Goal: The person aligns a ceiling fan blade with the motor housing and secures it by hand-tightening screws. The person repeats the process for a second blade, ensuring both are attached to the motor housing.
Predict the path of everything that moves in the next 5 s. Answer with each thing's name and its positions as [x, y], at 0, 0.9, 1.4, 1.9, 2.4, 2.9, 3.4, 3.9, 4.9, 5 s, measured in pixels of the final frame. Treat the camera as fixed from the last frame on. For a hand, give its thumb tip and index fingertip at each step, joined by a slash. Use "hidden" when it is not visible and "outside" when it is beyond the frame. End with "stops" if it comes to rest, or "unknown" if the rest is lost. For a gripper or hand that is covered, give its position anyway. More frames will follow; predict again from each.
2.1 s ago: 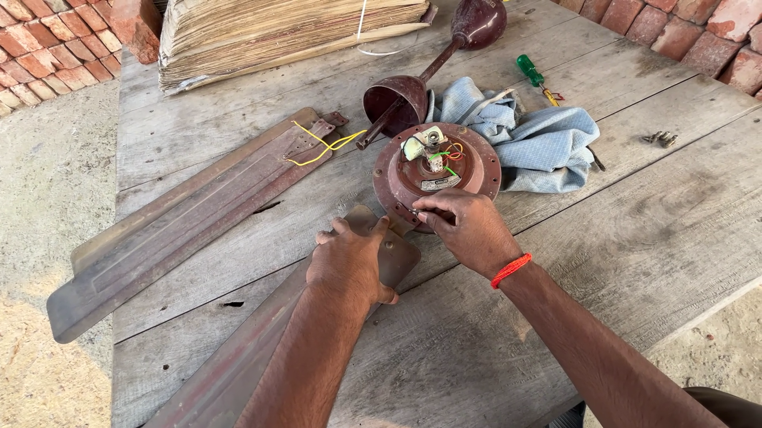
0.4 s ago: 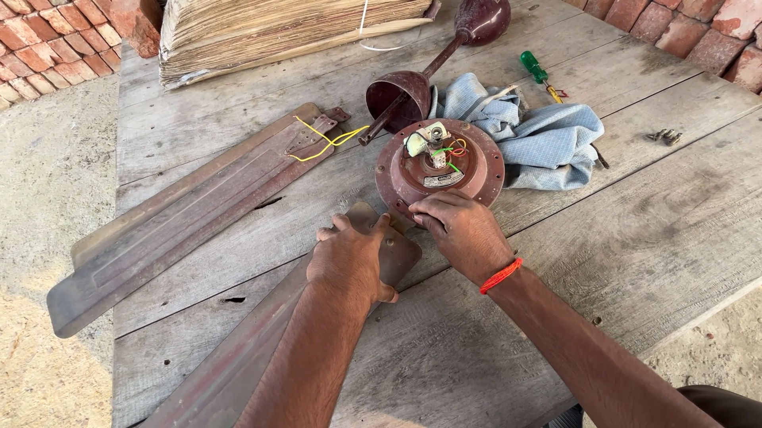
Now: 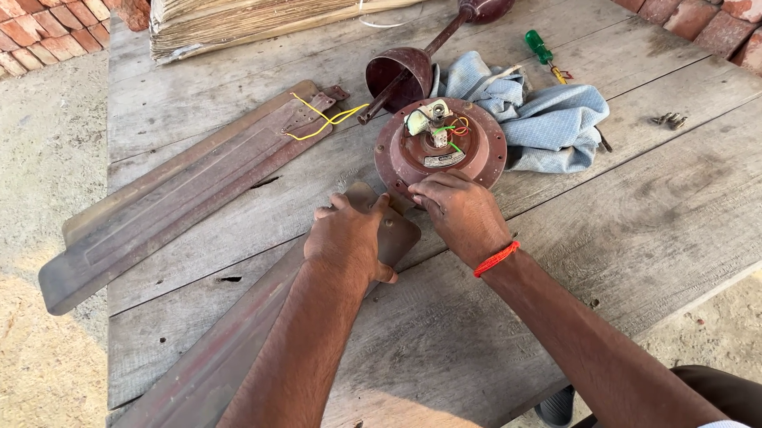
left hand: [394, 292]/[386, 198] [423, 243]/[399, 190] stops

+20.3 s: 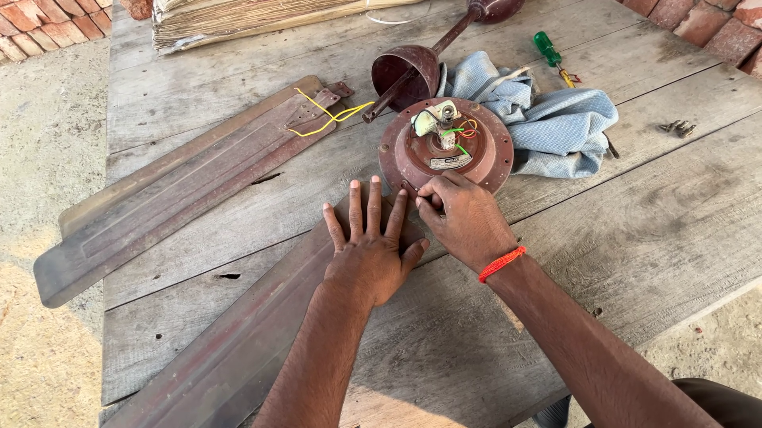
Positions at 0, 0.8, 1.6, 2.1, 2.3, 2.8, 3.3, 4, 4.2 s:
left hand: [425, 241]/[403, 194] [407, 270]/[408, 191] [411, 270]/[406, 195] stops
right hand: [421, 207]/[427, 203] [423, 203]/[423, 191] [422, 203]/[429, 194] [420, 200]/[431, 188] [420, 201]/[430, 188] [419, 202]/[428, 189] [421, 200]/[431, 187] [425, 200]/[437, 184] [423, 200]/[439, 184]

